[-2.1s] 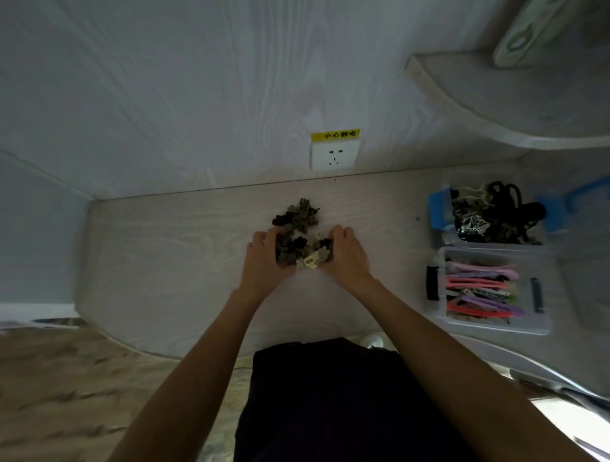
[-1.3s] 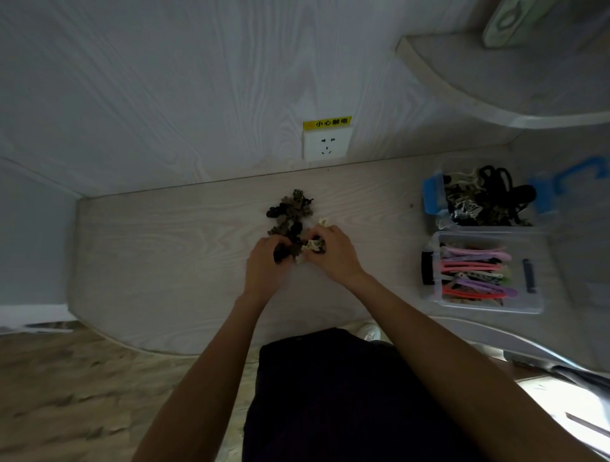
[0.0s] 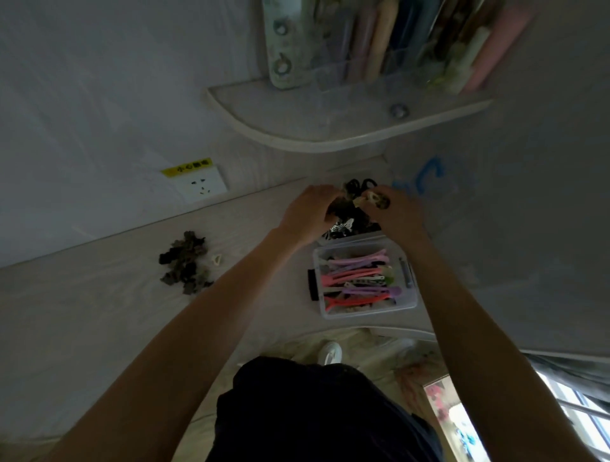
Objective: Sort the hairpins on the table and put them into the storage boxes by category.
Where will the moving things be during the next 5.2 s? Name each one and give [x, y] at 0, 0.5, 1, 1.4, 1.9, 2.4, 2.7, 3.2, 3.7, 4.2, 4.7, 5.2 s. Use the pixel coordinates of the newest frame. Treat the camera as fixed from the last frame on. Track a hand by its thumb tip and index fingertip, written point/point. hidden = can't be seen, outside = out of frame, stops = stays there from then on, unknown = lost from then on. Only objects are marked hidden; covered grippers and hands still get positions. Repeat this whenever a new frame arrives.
bunch of black and brown claw clips: [191, 275] [191, 275] [191, 275] [195, 277] [193, 277] [193, 273] [216, 253] [357, 201] hidden hidden hidden hidden
left hand: [335, 215]/[341, 194] [317, 210]/[318, 202] [207, 299]/[163, 253] [195, 294]/[181, 262] [187, 285]/[183, 259] [180, 285]/[181, 271] [203, 265]/[204, 252] [343, 207]/[340, 188] [275, 217]/[281, 212] [196, 268]/[167, 233] [191, 266]/[181, 246] [187, 252]/[181, 235]
right hand: [360, 201]/[367, 195] [367, 205]/[361, 200] [218, 302]/[217, 245] [197, 299]/[193, 250] [178, 294]/[190, 263] [191, 281]/[195, 266] [218, 258]/[217, 243] [358, 205]/[359, 192] [328, 215]/[325, 203] [191, 268]/[178, 220] [189, 269]/[190, 242] [188, 261]/[194, 242]

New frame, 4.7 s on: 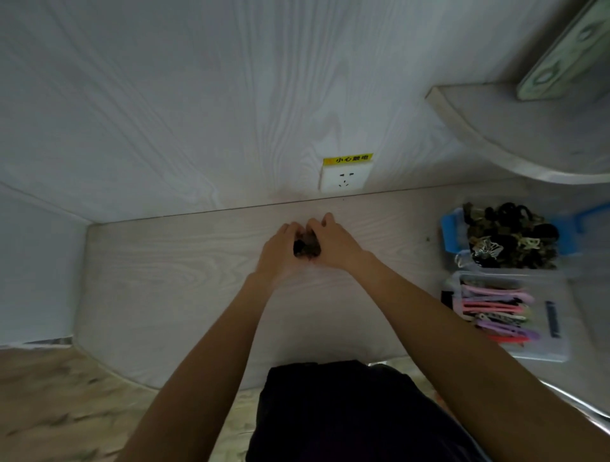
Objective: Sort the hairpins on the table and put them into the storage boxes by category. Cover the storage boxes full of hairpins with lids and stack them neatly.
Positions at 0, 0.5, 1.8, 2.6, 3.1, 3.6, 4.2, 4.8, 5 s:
clear lid with blue handle: [594, 223] [594, 223] [594, 223] [594, 223] [594, 223] [594, 223] [601, 230] [513, 215] [482, 224]
left hand: [312, 258]/[303, 235] [315, 244]/[310, 225] [496, 242]/[488, 228] [482, 233]/[477, 209] [481, 242]/[488, 213] [503, 245]/[492, 210] [466, 244]/[452, 213] [438, 233]/[441, 235] [442, 241]/[430, 232]
right hand: [307, 259]/[310, 232] [312, 252]/[318, 234] [546, 235]/[549, 219] [500, 268]/[495, 240] [499, 260]/[502, 229] [519, 236]/[523, 210] outside [502, 273]/[490, 252] [473, 283]/[467, 261]

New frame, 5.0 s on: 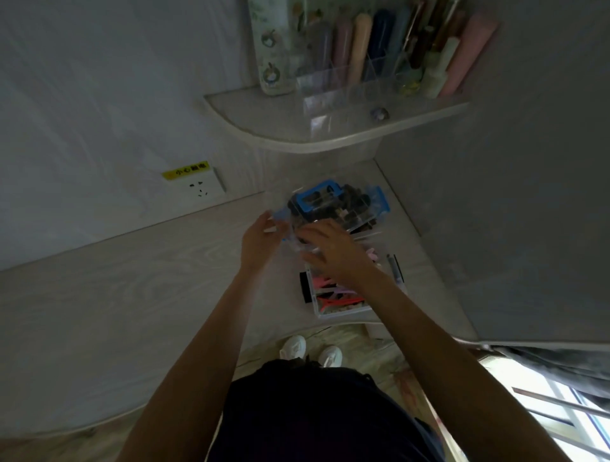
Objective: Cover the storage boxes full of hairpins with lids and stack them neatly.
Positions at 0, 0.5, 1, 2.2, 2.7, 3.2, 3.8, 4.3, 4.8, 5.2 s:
clear lid with white sticker: hidden hidden hidden [492, 257] [394, 277] [357, 280] [354, 276] [350, 277] [342, 282] [342, 282]
left hand: [286, 223]/[280, 218] [291, 210]/[277, 202] [301, 228]/[273, 204] [334, 245]/[334, 222] [339, 254]/[342, 255] [338, 284]/[315, 263] [326, 286]/[305, 262] [323, 287]/[314, 275] [307, 286]/[294, 276] [305, 288]/[302, 297]
right hand: [302, 251]/[299, 233] [372, 209]/[377, 205] [377, 210]/[387, 198] [483, 271]/[498, 235] [402, 278]/[396, 267] [383, 287]/[379, 267] [405, 275]/[404, 260] [400, 272]/[396, 258] [380, 284]/[389, 265] [382, 283]/[385, 275]

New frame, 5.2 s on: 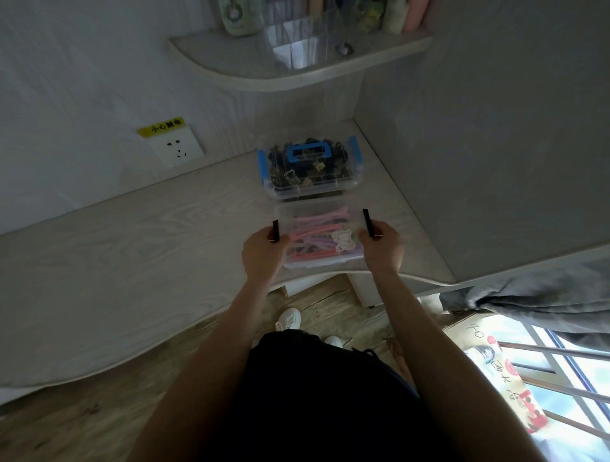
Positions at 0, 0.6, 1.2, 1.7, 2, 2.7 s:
clear box with blue latches: [311, 170] [311, 170] [311, 170] [311, 170] [311, 170] [341, 150]
clear black-latched box of pink clips: [321, 237] [322, 238] [328, 187] [310, 149] [313, 148] [347, 121]
clear lid with white sticker: [321, 231] [321, 230] [327, 171] [309, 133] [313, 131] [346, 106]
left hand: [286, 237]/[283, 246] [288, 244]/[280, 234] [290, 200]/[277, 169] [282, 153]/[266, 125] [278, 162]/[259, 142] [311, 162]/[297, 160]
right hand: [360, 230]/[364, 223] [364, 228]/[366, 225] [380, 195]/[383, 170] [362, 153]/[359, 132] [368, 150]/[369, 142] [366, 176]/[372, 151]

